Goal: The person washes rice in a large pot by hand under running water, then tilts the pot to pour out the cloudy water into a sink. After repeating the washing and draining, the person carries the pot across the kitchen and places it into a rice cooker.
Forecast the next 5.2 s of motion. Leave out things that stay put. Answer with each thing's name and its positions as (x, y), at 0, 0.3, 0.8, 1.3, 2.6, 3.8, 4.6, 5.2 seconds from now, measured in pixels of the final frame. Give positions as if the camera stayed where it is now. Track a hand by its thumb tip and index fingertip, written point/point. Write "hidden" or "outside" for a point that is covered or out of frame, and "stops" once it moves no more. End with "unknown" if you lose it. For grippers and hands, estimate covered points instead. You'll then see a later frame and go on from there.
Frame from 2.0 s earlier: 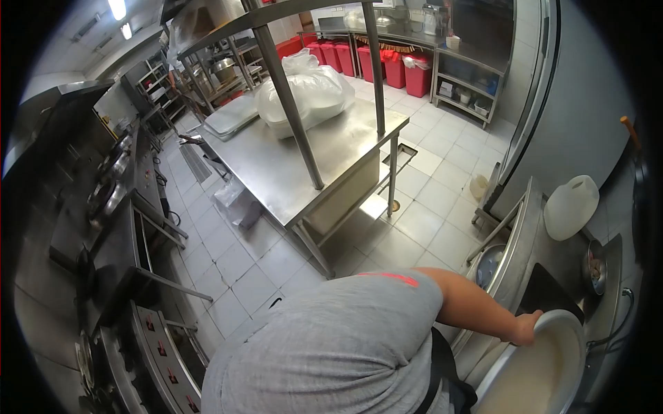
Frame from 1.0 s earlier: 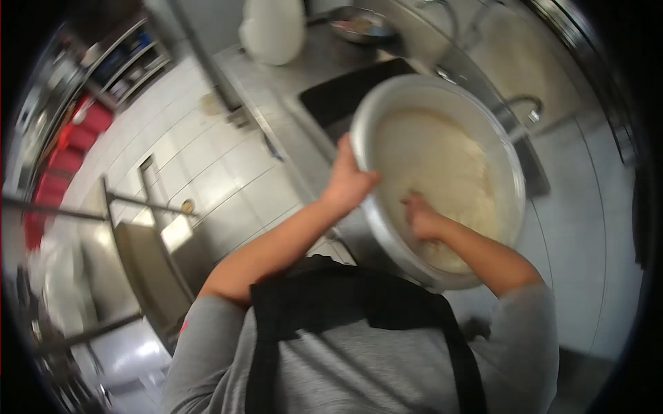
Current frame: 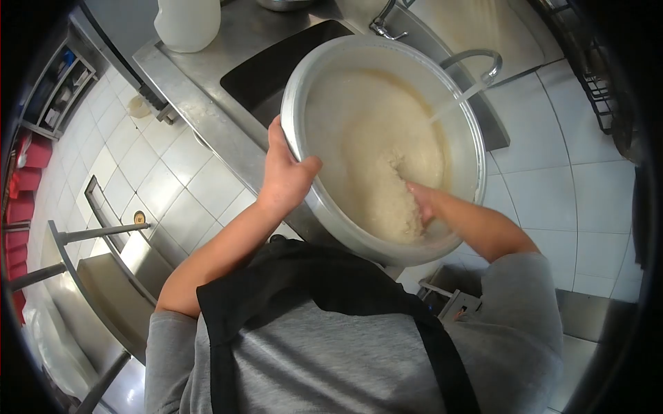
large metal rice pot: (383, 151) (385, 148) (374, 148) (384, 161) (329, 128) (388, 144) (387, 131) (385, 131)
left hand: (313, 155)/(289, 114) (313, 160)/(291, 114) (312, 166)/(276, 122) (312, 168)/(275, 122) (323, 170)/(281, 120) (329, 75)/(319, 70) (328, 71)/(335, 51) (326, 72)/(335, 52)
right hand: (388, 178)/(376, 203) (386, 133)/(370, 132) (356, 103)/(358, 88) (406, 209)/(390, 176) (327, 138)/(329, 126) (366, 186)/(358, 163) (357, 127)/(365, 126) (382, 184)/(376, 198)

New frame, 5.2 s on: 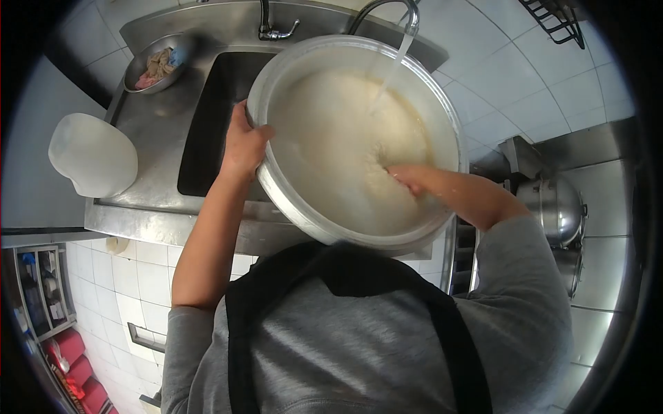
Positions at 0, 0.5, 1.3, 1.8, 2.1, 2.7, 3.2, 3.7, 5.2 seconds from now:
right hand: (374, 172)/(375, 182) (335, 134)/(338, 131) (430, 81)/(432, 89) (438, 186)/(438, 187) (383, 219)/(382, 209) (359, 111)/(359, 114) (309, 160)/(305, 155) (377, 201)/(366, 186) (353, 173)/(359, 173)

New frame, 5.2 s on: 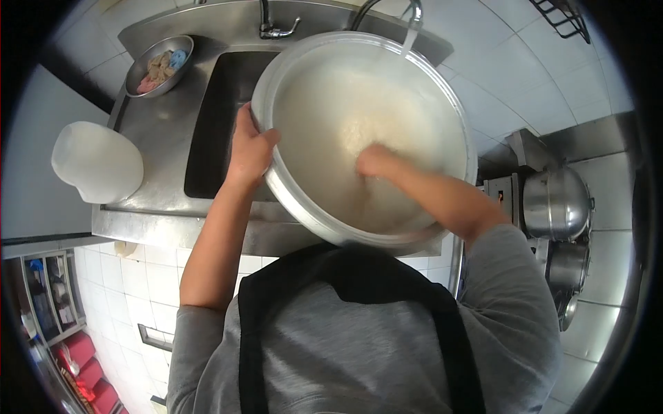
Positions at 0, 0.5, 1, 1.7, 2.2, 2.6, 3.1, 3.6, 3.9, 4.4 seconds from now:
large metal rice pot: (364, 143) (365, 144) (367, 149) (369, 145) (374, 148) (376, 146) (375, 143) (380, 135) (345, 138) (228, 190)
left hand: (278, 132)/(261, 103) (279, 131)/(257, 104) (277, 131)/(256, 105) (278, 133)/(260, 105) (281, 134)/(259, 105) (280, 134)/(259, 105) (277, 134)/(263, 108) (273, 136)/(259, 118) (203, 151)/(197, 131) (71, 247)/(67, 224)
right hand: (361, 171)/(367, 170) (327, 114)/(329, 115) (349, 213)/(340, 209) (334, 138)/(333, 133) (391, 134)/(393, 117) (398, 210)/(394, 186) (377, 78)/(373, 76) (463, 105)/(453, 110) (436, 95)/(424, 101) (325, 93)/(314, 105)

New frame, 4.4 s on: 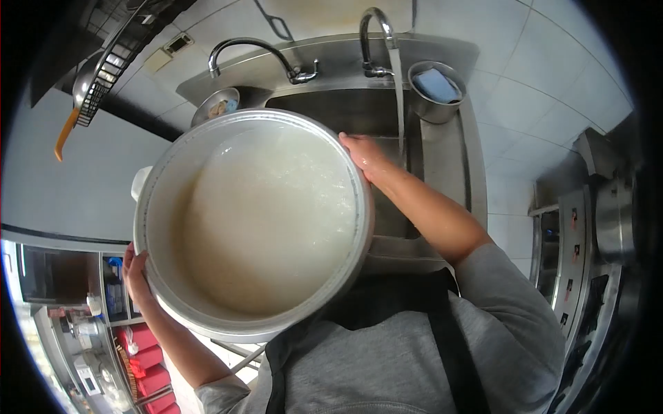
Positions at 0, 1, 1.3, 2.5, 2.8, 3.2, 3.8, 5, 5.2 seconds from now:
large metal rice pot: (254, 225) (226, 232) (226, 233) (227, 230) (228, 229) (228, 227) (231, 226) stops
left hand: (142, 253)/(141, 238) (122, 255)/(121, 244) (122, 254)/(120, 243) (122, 245)/(116, 230) (122, 243)/(116, 228) (121, 242)/(115, 226) (121, 235)/(115, 219) (121, 224)/(114, 210) (120, 223)/(114, 209)
right hand: (339, 133)/(334, 145) (308, 151)/(310, 160) (309, 150)/(310, 162) (316, 159)/(312, 162) (319, 151)/(312, 162) (323, 145)/(314, 159) (328, 150)/(319, 161) (331, 146)/(322, 155) (331, 148)/(322, 156)

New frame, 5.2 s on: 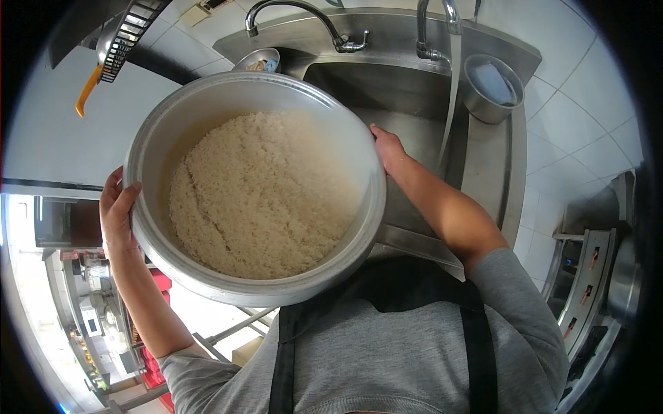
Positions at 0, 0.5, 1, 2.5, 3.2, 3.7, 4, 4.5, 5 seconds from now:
left hand: (134, 182)/(130, 166) (135, 181)/(130, 163) (134, 179)/(131, 162) (136, 175)/(132, 155) (137, 174)/(132, 154) stops
right hand: (371, 124)/(361, 131) (372, 131)/(359, 137) (371, 131)/(356, 137) (373, 136)/(360, 141) stops

